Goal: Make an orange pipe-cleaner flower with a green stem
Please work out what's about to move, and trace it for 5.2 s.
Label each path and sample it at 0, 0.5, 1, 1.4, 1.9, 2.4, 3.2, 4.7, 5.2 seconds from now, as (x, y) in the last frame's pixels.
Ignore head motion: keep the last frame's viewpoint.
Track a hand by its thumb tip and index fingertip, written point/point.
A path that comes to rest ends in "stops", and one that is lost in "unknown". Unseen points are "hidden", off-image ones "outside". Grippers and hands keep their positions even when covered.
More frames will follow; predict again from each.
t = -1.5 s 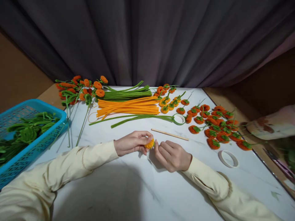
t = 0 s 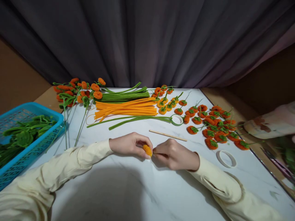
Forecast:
orange pipe-cleaner flower with green stem: (147, 150) (146, 140) (145, 140) (144, 145) (144, 150) (143, 153) (147, 137) (149, 143) (152, 149)
thin wooden stick: (168, 135) (168, 135) (168, 135) (168, 135) (168, 135) (168, 135) (164, 137) (178, 157) (166, 150)
left hand: (149, 159)/(151, 153) (147, 137)/(149, 139) (146, 138)/(148, 139) (147, 141)/(148, 141) (146, 148)/(149, 148) (144, 154)/(149, 153) (143, 141)/(153, 141) (147, 146)/(154, 146) (147, 150)/(155, 151)
right hand: (156, 154)/(159, 162) (157, 145)/(151, 138) (155, 148)/(148, 144) (148, 153)/(147, 157) (151, 156)/(153, 158) (152, 146)/(153, 158) (171, 140)/(165, 138) (152, 136)/(157, 145) (153, 143)/(158, 150)

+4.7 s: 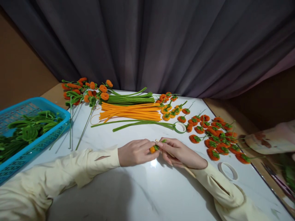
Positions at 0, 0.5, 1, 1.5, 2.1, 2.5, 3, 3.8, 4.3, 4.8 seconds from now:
orange pipe-cleaner flower with green stem: (154, 149) (157, 155) (154, 151) (153, 152) (152, 146) (153, 148) (154, 148) stops
thin wooden stick: (183, 165) (172, 157) (167, 156) (162, 154) (162, 146) (203, 155) (209, 163) (211, 162) (206, 163) (204, 155)
left hand: (151, 151)/(159, 152) (152, 155)/(159, 157) (150, 151)/(156, 146) (149, 153)/(155, 147) (150, 147)/(154, 142) (151, 148)/(156, 143) (152, 148)/(157, 144) stops
right hand: (158, 142)/(161, 151) (159, 149)/(163, 156) (160, 152)/(161, 160) (161, 154)/(159, 159) (162, 147)/(158, 146) (169, 154)/(156, 147) (170, 155)/(157, 148) (180, 161)/(159, 153) (176, 160)/(159, 153) (173, 156)/(162, 155)

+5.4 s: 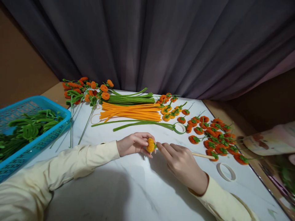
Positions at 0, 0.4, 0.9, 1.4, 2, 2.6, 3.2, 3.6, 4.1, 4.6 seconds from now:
orange pipe-cleaner flower with green stem: (151, 145) (150, 147) (149, 151) (147, 145) (152, 138) (153, 138) (154, 140) (153, 140) (153, 142) (151, 144)
thin wooden stick: (199, 155) (196, 154) (196, 155) (195, 156) stops
left hand: (148, 145)/(154, 142) (147, 146)/(154, 144) (146, 151)/(155, 153) (144, 144)/(152, 144) (150, 140)/(150, 136) (153, 141)/(152, 133) (153, 141)/(153, 139) (153, 143)/(155, 140) (149, 148)/(154, 146) (153, 148)/(153, 139)
right hand: (168, 151)/(158, 145) (168, 153)/(156, 152) (164, 155)/(154, 158) (164, 148)/(156, 146) (158, 144)/(153, 142) (160, 144)/(157, 140) (161, 148)/(154, 141) (160, 149)/(153, 142) stops

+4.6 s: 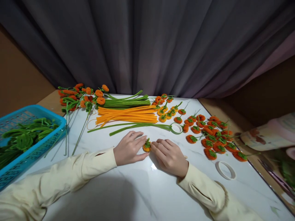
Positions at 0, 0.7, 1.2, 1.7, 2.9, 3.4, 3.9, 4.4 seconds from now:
left hand: (149, 151)/(149, 141) (147, 149)/(151, 140) (149, 146)/(150, 141) (152, 149)/(153, 139) (150, 139)/(151, 138) (152, 152)/(152, 138) stops
right hand: (155, 151)/(149, 146) (152, 147)/(152, 141) (153, 144)/(154, 141) (156, 143)/(157, 140) (153, 151)/(153, 146) (157, 149)/(154, 147) stops

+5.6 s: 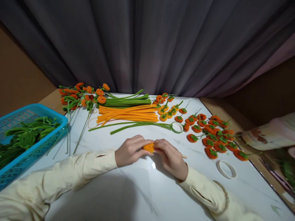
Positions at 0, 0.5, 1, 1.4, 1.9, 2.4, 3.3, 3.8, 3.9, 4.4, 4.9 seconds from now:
left hand: (152, 153)/(155, 142) (152, 154)/(156, 139) (149, 152)/(159, 137) (148, 151)/(159, 135) (149, 150)/(161, 137) (148, 145)/(159, 138) (151, 152)/(157, 148) (150, 149)/(157, 142) (150, 150)/(156, 142) (151, 150)/(154, 147) (151, 150)/(156, 144)
right hand: (158, 150)/(153, 150) (159, 149)/(154, 150) (155, 152)/(156, 141) (153, 151)/(154, 141) (155, 151)/(156, 151) (156, 150)/(156, 150) (156, 154)/(152, 153) (156, 153)/(153, 151) (156, 153)/(153, 150) (154, 153)/(153, 147) (155, 151)/(156, 144)

